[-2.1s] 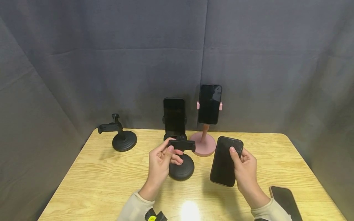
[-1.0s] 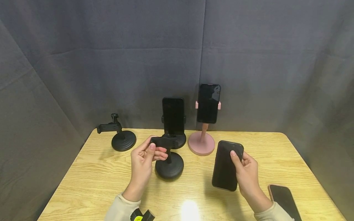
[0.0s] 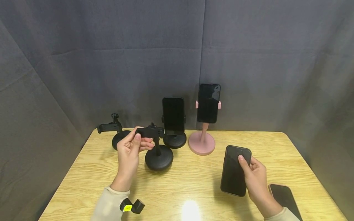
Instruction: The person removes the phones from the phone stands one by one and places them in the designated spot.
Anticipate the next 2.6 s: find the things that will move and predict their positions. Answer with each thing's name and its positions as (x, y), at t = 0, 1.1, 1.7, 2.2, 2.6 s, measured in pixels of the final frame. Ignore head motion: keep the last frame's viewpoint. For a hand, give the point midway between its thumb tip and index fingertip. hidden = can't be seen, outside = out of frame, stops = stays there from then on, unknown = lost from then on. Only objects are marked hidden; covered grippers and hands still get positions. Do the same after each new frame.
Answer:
black phone stand with round base and clamp: (157, 147) (152, 140) (150, 136) (149, 134) (149, 133)
black smartphone: (236, 171) (242, 175) (243, 176) stops
left hand: (146, 129) (141, 121) (139, 116) (140, 115) (139, 113)
right hand: (235, 152) (242, 155) (243, 156) unknown

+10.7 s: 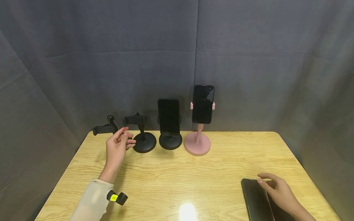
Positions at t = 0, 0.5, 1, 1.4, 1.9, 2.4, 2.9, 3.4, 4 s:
left hand: (131, 128) (138, 136) (150, 144) (155, 147) (158, 144) (159, 140) (159, 135) (161, 131) (162, 126)
right hand: (253, 174) (242, 173) (231, 176) (220, 175) (209, 171) (201, 165) (196, 155) (191, 146) (185, 133)

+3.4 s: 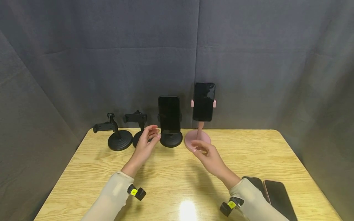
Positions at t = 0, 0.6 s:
right hand: (192, 144) (185, 131)

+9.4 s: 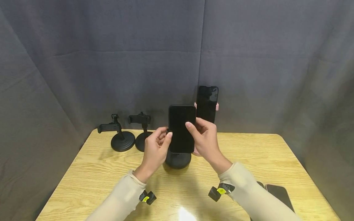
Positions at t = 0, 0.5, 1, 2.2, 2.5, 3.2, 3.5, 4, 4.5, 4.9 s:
black smartphone in dark case: (181, 129) (186, 138) (190, 148) (192, 160) (192, 161) (191, 158) (192, 157) (192, 155) stops
black phone stand with round base: (178, 158) (182, 167) (185, 177) (186, 185) (186, 186) (185, 185) stops
left hand: (173, 130) (177, 139) (181, 148) (183, 156) (183, 157) (183, 154) (184, 152) stops
right hand: (186, 122) (189, 130) (193, 139) (195, 150) (193, 147) (189, 141) (190, 140) (189, 137) stops

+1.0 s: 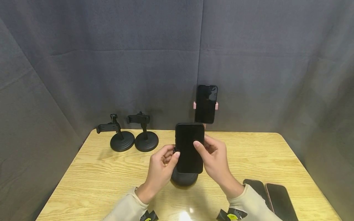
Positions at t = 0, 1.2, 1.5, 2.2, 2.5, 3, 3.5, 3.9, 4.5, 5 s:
black smartphone in dark case: (190, 148) (191, 160) (191, 161) (190, 158) (191, 156) (191, 155) stops
black phone stand with round base: (184, 177) (186, 185) (185, 186) (185, 185) (185, 185) (184, 184) stops
left hand: (180, 147) (182, 156) (182, 157) (182, 154) stops
right hand: (192, 139) (195, 150) (193, 147) (188, 141) (189, 140) (189, 136) stops

